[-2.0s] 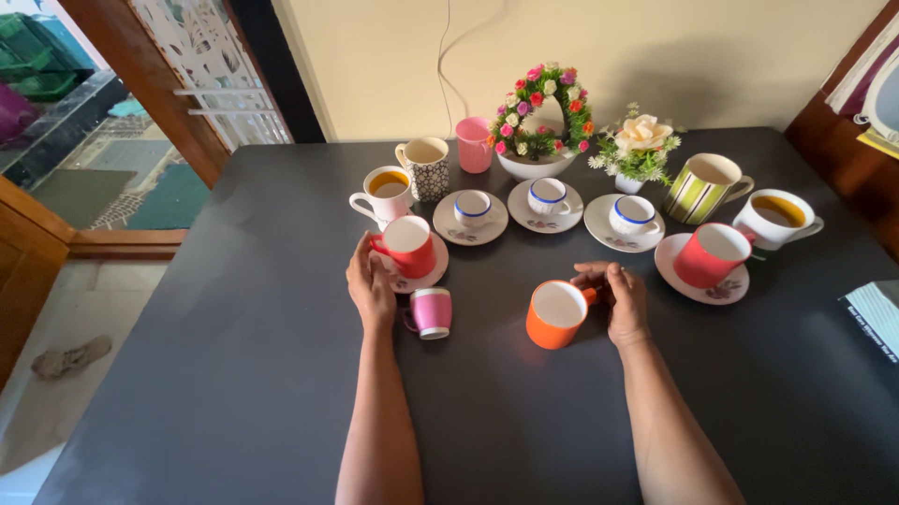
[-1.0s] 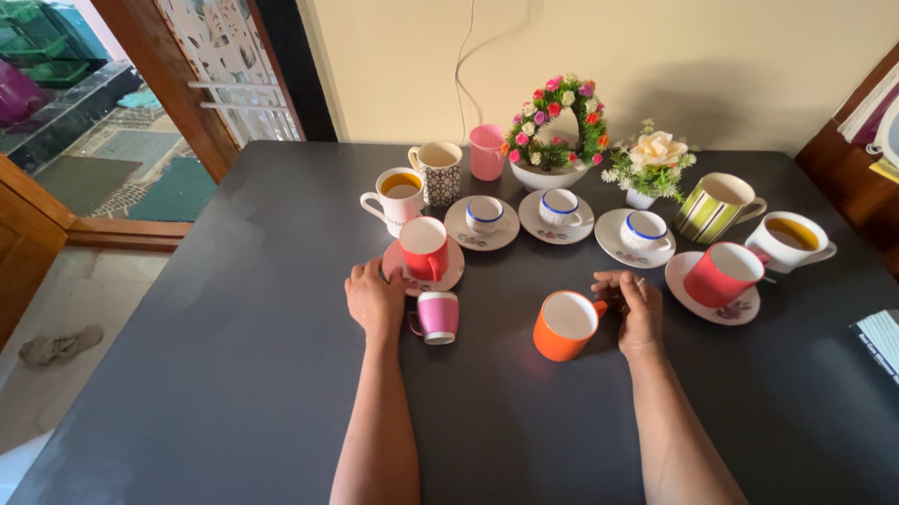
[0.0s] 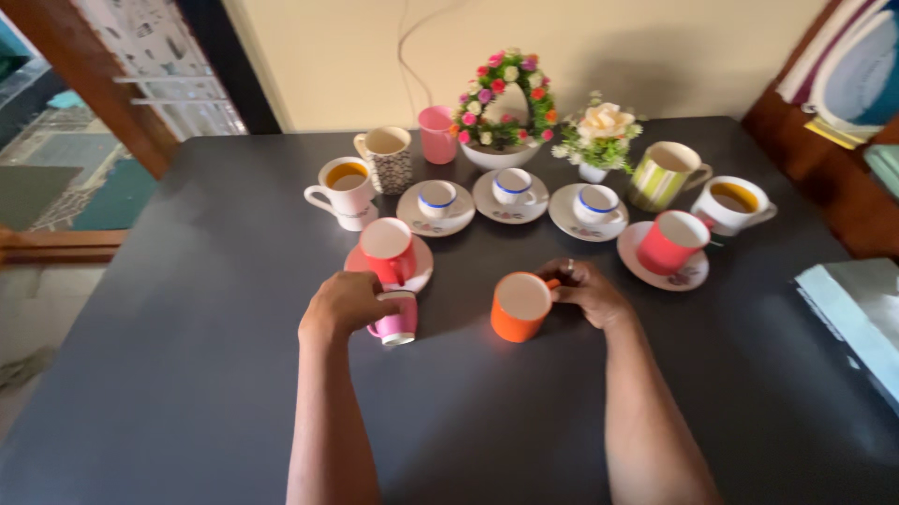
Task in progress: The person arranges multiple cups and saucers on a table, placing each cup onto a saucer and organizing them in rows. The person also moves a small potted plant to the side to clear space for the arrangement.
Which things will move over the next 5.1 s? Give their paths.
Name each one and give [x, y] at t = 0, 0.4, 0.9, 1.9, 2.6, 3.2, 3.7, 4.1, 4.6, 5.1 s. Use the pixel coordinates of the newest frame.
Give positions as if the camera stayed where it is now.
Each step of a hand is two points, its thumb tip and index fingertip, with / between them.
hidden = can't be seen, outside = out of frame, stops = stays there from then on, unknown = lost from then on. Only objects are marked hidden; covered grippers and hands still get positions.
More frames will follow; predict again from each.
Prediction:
small pink steel-lined mug: [396, 318] [457, 341] [482, 322] [754, 315] [762, 307] stops
orange mug: [520, 307] [528, 315] [634, 326] [800, 306] [798, 285] stops
red cup with white interior: [671, 241] [671, 241] [671, 241] [671, 241] [667, 261] [663, 271] [660, 276] [658, 275] [656, 266] [651, 258]
pink floral saucer: [663, 257] [663, 257] [663, 257] [663, 257] [657, 277] [653, 290] [649, 291] [645, 293] [647, 284] [643, 275]
left hand: [396, 307]/[375, 301] [465, 342]/[454, 321] [487, 345]/[481, 314] [767, 338]/[762, 312] [644, 305]/[652, 301] [629, 309]/[638, 303] [618, 287]/[607, 267] [611, 281]/[601, 262] stops
right hand: [547, 296]/[539, 277] [559, 313]/[552, 289] [674, 328]/[672, 306] [839, 324]/[854, 314] [703, 288]/[727, 258] [701, 276]/[698, 274] [685, 289]/[692, 268] [660, 297]/[689, 256] [689, 282]/[699, 251] [698, 280]/[702, 251]

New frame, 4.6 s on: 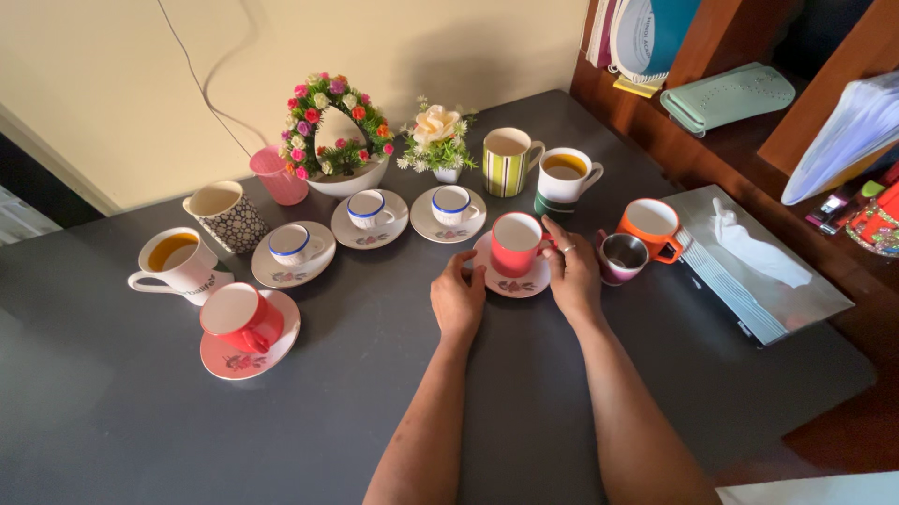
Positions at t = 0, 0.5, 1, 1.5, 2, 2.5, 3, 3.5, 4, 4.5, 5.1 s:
red cup with white interior: [240, 317] [240, 317] [240, 317] [240, 317] [240, 317] [240, 317] [240, 317] [239, 299] [257, 300] stops
left hand: [481, 267]/[474, 254] [480, 266]/[473, 255] [478, 263]/[472, 252] [363, 255]/[354, 243] [308, 242]/[314, 238] [277, 245]/[278, 220] [203, 331]/[185, 325] [209, 336]/[201, 322] [217, 330]/[211, 320] [217, 329]/[212, 320] [211, 333]/[209, 324]
right hand: [548, 250]/[546, 220] [554, 246]/[548, 220] [555, 250]/[573, 214] [512, 266]/[508, 234] [444, 313]/[426, 285] [443, 308]/[430, 285] [372, 325]/[367, 313] [243, 324]/[259, 298] [279, 302]/[288, 296] [282, 302]/[289, 294] [311, 290]/[311, 283]

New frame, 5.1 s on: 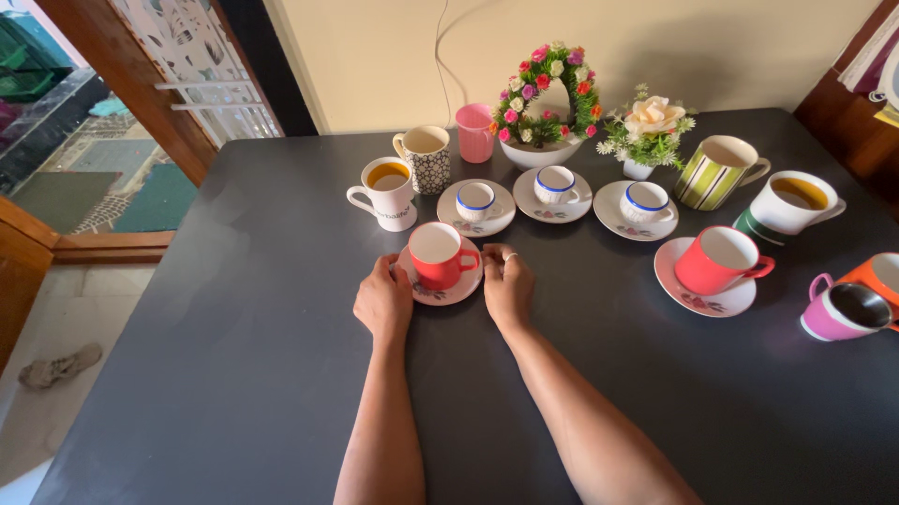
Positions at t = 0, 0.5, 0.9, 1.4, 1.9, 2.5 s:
red cup with white interior: [437, 255] [431, 254] [419, 250] [408, 246] stops
pink floral saucer: [438, 272] [435, 271] [424, 265] [413, 261] stops
left hand: [395, 266]/[393, 258] [393, 265]/[390, 258] [381, 262]/[378, 255] [377, 265]/[371, 253] [368, 262]/[355, 249] [534, 315]/[542, 303]
right hand: [488, 256]/[488, 249] [484, 261]/[483, 254] [474, 268]/[470, 262] [464, 280]/[455, 266] [458, 287]/[454, 259] [592, 325]/[590, 315]

